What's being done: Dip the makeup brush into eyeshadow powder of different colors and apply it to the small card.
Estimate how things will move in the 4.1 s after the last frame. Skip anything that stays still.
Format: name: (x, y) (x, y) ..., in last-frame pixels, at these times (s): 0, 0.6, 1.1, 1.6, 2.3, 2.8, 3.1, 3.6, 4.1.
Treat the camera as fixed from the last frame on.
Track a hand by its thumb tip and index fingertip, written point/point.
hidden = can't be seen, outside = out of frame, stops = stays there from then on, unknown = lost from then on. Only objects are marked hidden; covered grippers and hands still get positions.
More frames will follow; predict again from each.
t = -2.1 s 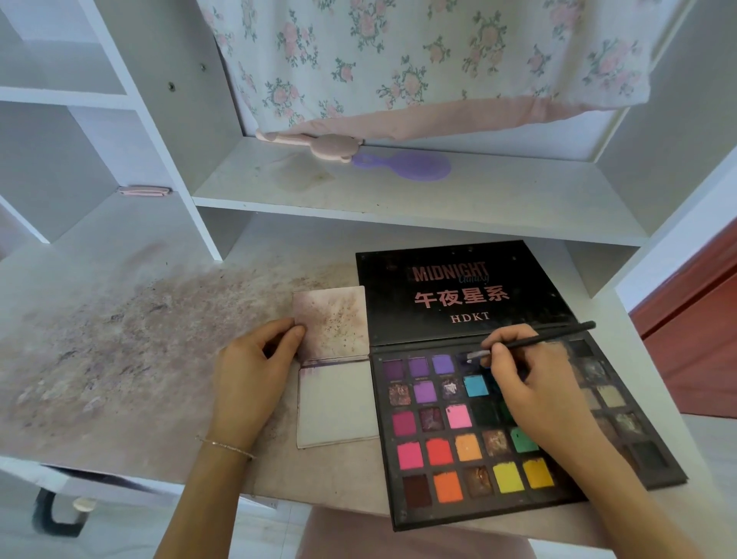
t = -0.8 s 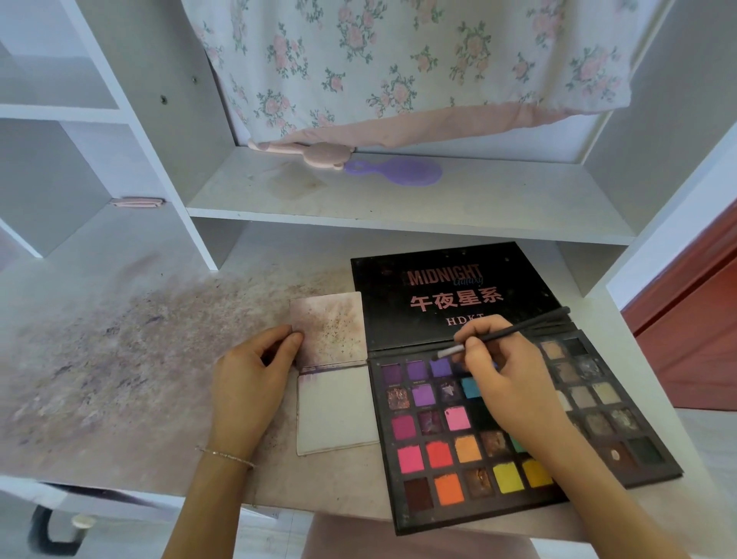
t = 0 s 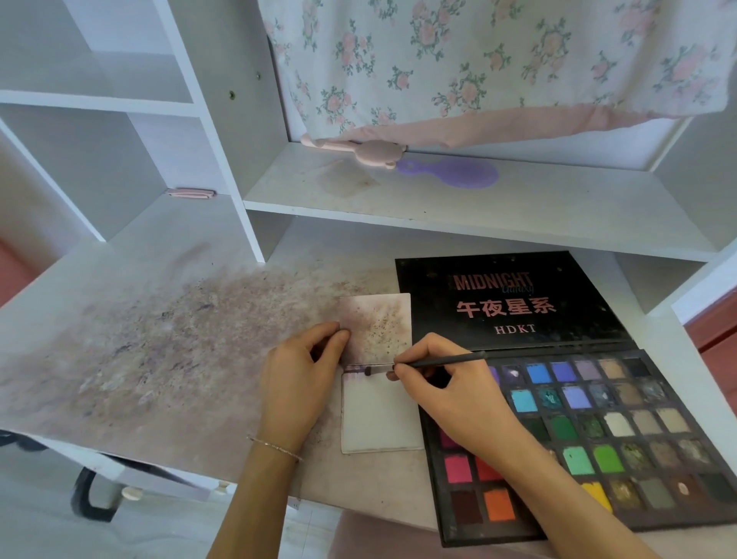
black makeup brush: (425, 362) (423, 364) (423, 366) (424, 367) (441, 350) (612, 354) (638, 370) (618, 378) (567, 358)
left hand: (341, 330)/(348, 321) (341, 330)/(348, 321) (341, 329)/(348, 321) (342, 330)/(349, 323) (342, 329)/(348, 321) (345, 326)/(355, 332) stops
right hand: (392, 366)/(392, 366) (394, 368)/(392, 371) (394, 369)/(390, 370) (393, 371)/(390, 372) (411, 351)/(403, 346) (554, 351)/(547, 345) (581, 361)/(579, 360) (563, 373)/(560, 370) (521, 361)/(520, 358)

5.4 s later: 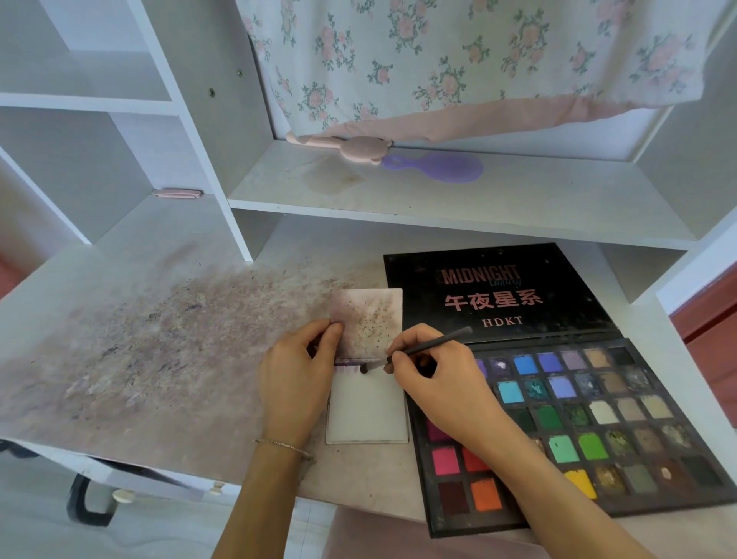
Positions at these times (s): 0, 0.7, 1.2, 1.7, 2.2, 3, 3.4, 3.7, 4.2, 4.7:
black makeup brush: (417, 348) (415, 349) (418, 343) (473, 335) (651, 342) (620, 338) (613, 334) (502, 335) (424, 342) (419, 346)
right hand: (389, 352)/(384, 355) (388, 351)/(385, 354) (392, 347)/(387, 351) (442, 334)/(424, 326) (607, 338)/(589, 346) (583, 336)/(577, 351) (571, 333)/(566, 345) (467, 337)/(462, 344) (396, 346)/(392, 351) (391, 351)/(388, 354)

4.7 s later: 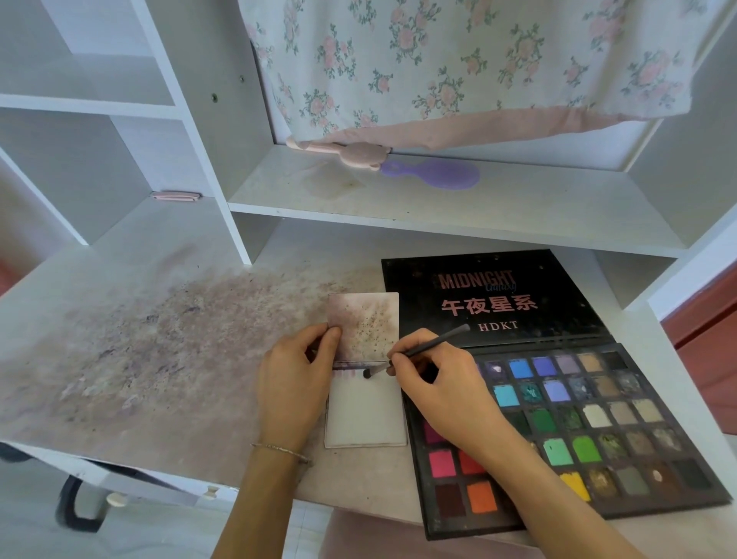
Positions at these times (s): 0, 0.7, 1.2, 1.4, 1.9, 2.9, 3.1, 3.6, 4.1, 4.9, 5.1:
black makeup brush: (417, 349) (417, 348) (416, 351) (429, 342) (503, 346) (650, 375) (644, 373) (653, 368) (433, 344) (427, 358) (425, 360)
right hand: (389, 354)/(386, 358) (389, 351)/(386, 356) (390, 353)/(385, 360) (401, 343)/(391, 342) (466, 345)/(451, 343) (606, 362)/(601, 361) (603, 364)/(597, 360) (601, 356)/(602, 355) (406, 348)/(406, 346) (399, 363)/(400, 365) (399, 365)/(401, 366)

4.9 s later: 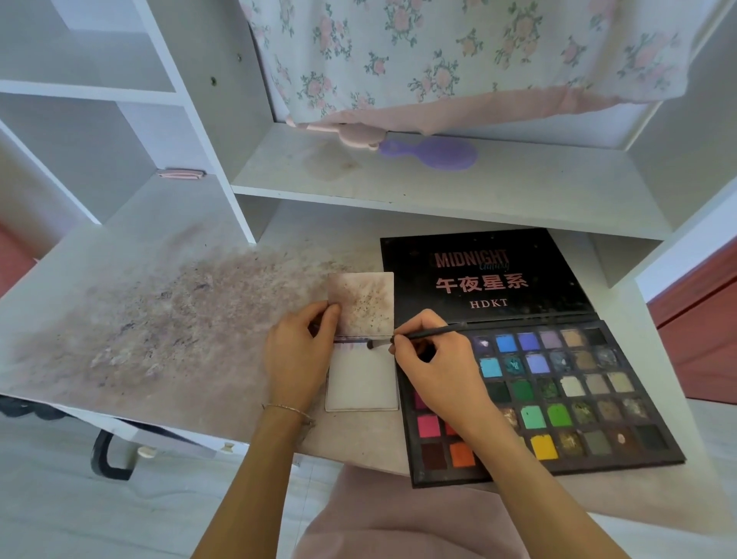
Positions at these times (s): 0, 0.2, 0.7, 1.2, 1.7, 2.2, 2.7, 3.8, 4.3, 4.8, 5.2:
black makeup brush: (418, 334) (417, 336) (418, 336) (426, 329) (492, 321) (657, 339) (642, 339) (502, 332) (428, 332) (424, 337) (423, 337)
right hand: (393, 338)/(393, 340) (393, 339)/(394, 341) (392, 338)/(394, 340) (396, 331)/(396, 328) (465, 314)/(451, 313) (613, 328)/(608, 326) (602, 331)/(597, 336) (466, 329)/(462, 333) (398, 335)/(400, 336) (396, 339)/(397, 344) (396, 339)/(397, 344)

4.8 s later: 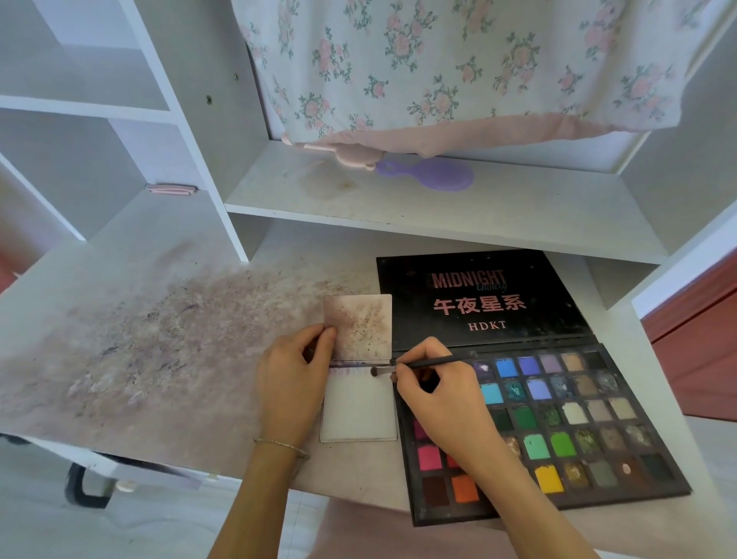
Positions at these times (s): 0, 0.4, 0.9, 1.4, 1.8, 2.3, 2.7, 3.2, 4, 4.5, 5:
black makeup brush: (424, 363) (423, 363) (423, 362) (423, 361) (435, 355) (510, 362) (646, 374) (667, 373) (653, 372) (460, 362) (434, 361)
right hand: (394, 364)/(396, 371) (394, 364)/(396, 371) (395, 363)/(397, 370) (393, 363)/(395, 368) (401, 355)/(401, 356) (473, 357)/(470, 356) (604, 358)/(598, 353) (627, 358)/(622, 355) (610, 357)/(610, 355) (427, 361)/(426, 364) (403, 361)/(400, 364)

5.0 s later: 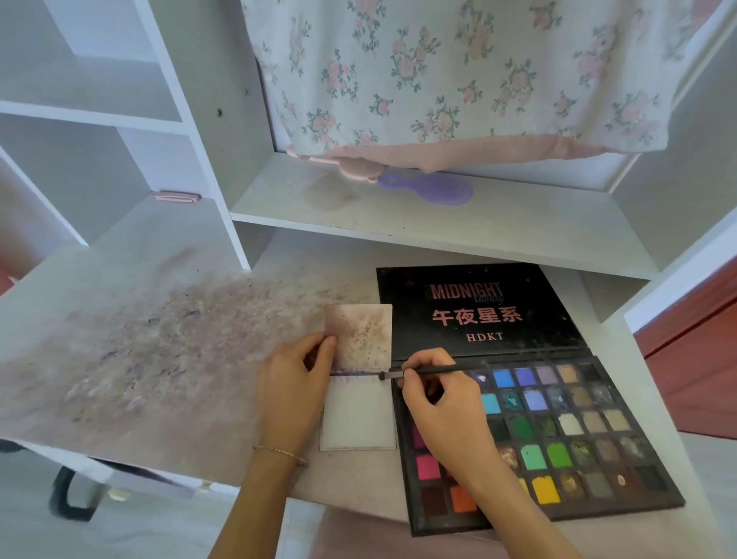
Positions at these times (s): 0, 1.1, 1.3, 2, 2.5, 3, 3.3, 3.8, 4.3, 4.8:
black makeup brush: (433, 370) (443, 367) (488, 381) (514, 405) (483, 378) (479, 385) (477, 384) (477, 384) (457, 380) (390, 382)
left hand: (330, 335)/(335, 331) (329, 336)/(332, 332) (330, 335)/(333, 331) (333, 340)/(340, 343) (335, 342)/(345, 341) (334, 344)/(341, 345) (333, 345)/(339, 342) (334, 344)/(337, 341) (331, 343)/(339, 336) (330, 343)/(334, 332)
right hand: (402, 370)/(400, 372) (410, 365)/(404, 366) (447, 373)/(442, 373) (474, 395)/(472, 391) (449, 373)/(447, 379) (443, 382)/(440, 385) (441, 381)/(439, 389) (442, 381)/(439, 387) (417, 379)/(416, 378) (364, 384)/(362, 387)

